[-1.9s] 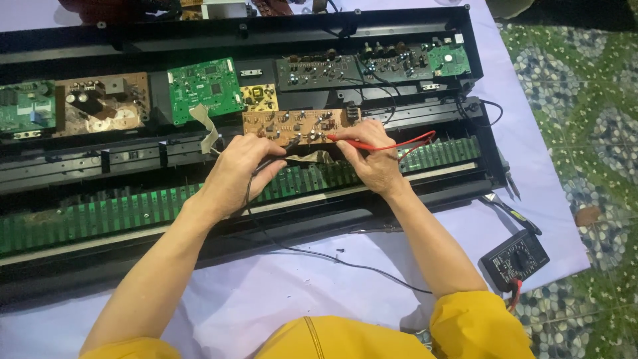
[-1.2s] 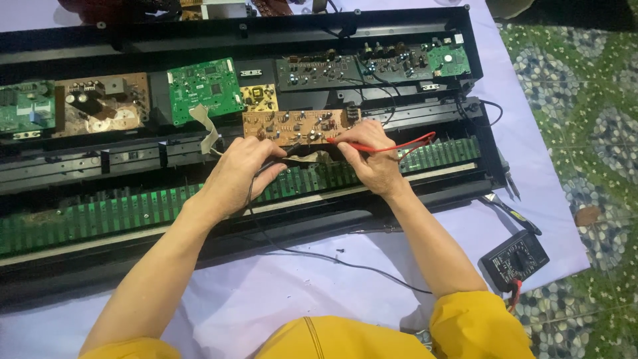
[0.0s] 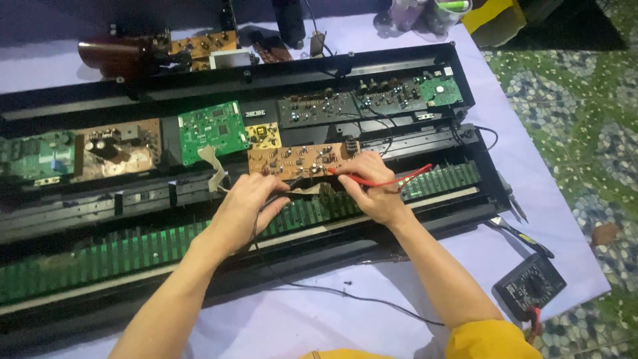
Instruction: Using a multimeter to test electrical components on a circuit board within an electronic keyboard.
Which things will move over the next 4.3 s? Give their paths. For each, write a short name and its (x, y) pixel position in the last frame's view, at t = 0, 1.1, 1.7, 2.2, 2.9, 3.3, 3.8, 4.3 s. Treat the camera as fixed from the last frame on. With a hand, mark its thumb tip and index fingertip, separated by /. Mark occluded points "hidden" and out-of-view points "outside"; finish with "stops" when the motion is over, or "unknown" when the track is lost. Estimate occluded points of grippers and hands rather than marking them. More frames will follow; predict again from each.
red multimeter probe: (353, 177) (364, 166) (367, 161) (367, 159) (371, 161) (372, 160) (372, 160) (387, 158)
black multimeter probe: (278, 194) (260, 185) (250, 182) (251, 184) (245, 188) stops
left hand: (286, 203)/(286, 192) (278, 183)/(276, 178) (268, 177)/(262, 172) (270, 178)/(266, 176) (262, 178)/(257, 183) (260, 177)/(255, 183) (260, 176)/(256, 184) (265, 178)/(260, 180)
right hand: (338, 176)/(335, 174) (355, 160)/(350, 160) (355, 158)/(354, 153) (357, 155)/(354, 154) (362, 154)/(361, 159) (363, 153)/(361, 160) (365, 153)/(362, 159) (383, 152)/(378, 157)

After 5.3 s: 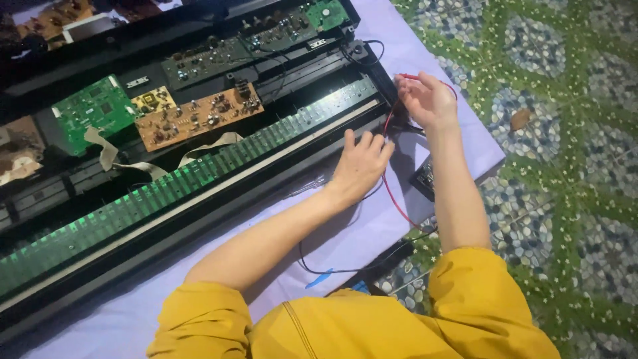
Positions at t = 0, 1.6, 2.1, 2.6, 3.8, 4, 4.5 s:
red multimeter probe: (415, 79) (426, 73) stops
small black-handled brush: hidden (420, 135) (422, 128) (411, 132) (390, 134) stops
right hand: (418, 72)/(405, 77) (415, 138)/(418, 131) (423, 133)/(422, 130) (413, 136)/(412, 130) (255, 100)/(255, 98) stops

